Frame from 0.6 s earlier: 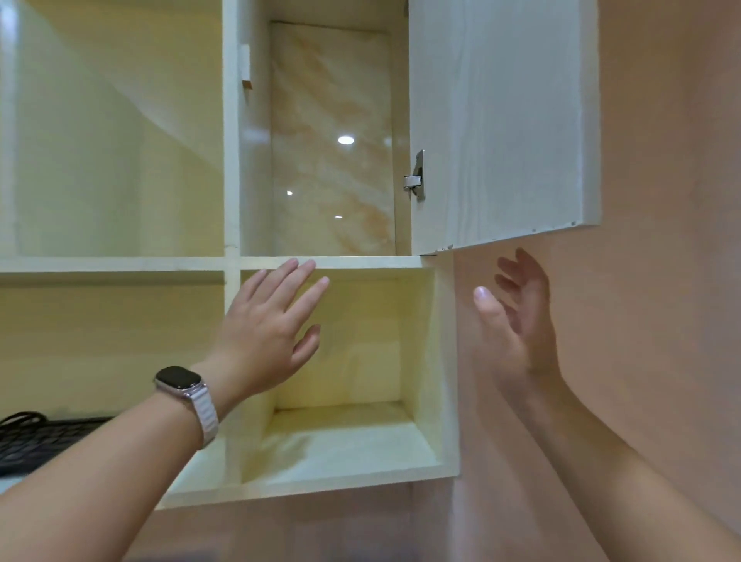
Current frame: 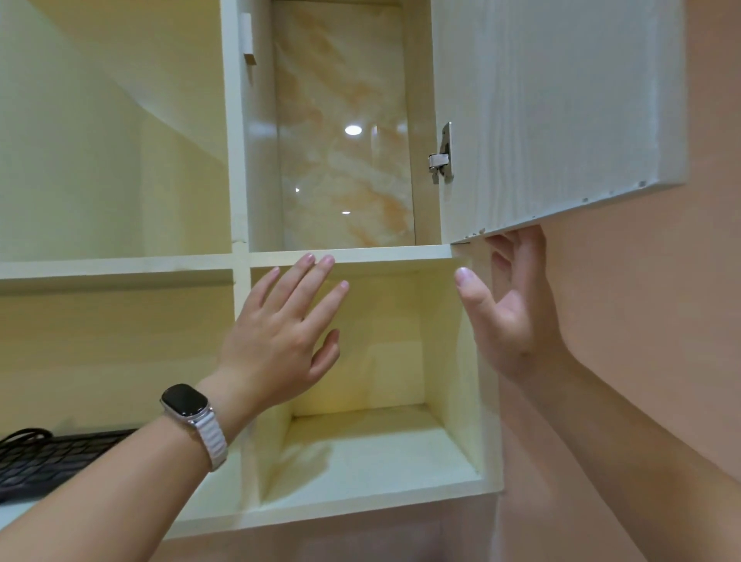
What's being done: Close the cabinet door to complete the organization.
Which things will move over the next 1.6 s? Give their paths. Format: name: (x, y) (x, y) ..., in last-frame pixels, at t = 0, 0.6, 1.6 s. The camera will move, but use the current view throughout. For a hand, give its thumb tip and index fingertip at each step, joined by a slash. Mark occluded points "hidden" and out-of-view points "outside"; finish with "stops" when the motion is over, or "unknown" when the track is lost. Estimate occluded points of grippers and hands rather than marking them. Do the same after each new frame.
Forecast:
white wooden cabinet door: (550, 107) (378, 109) (344, 109)
left hand: (331, 328)/(337, 282) (332, 327)/(335, 287) (318, 347)/(325, 301)
right hand: (461, 269)/(488, 213) (396, 282)/(419, 206) (376, 293)/(373, 218)

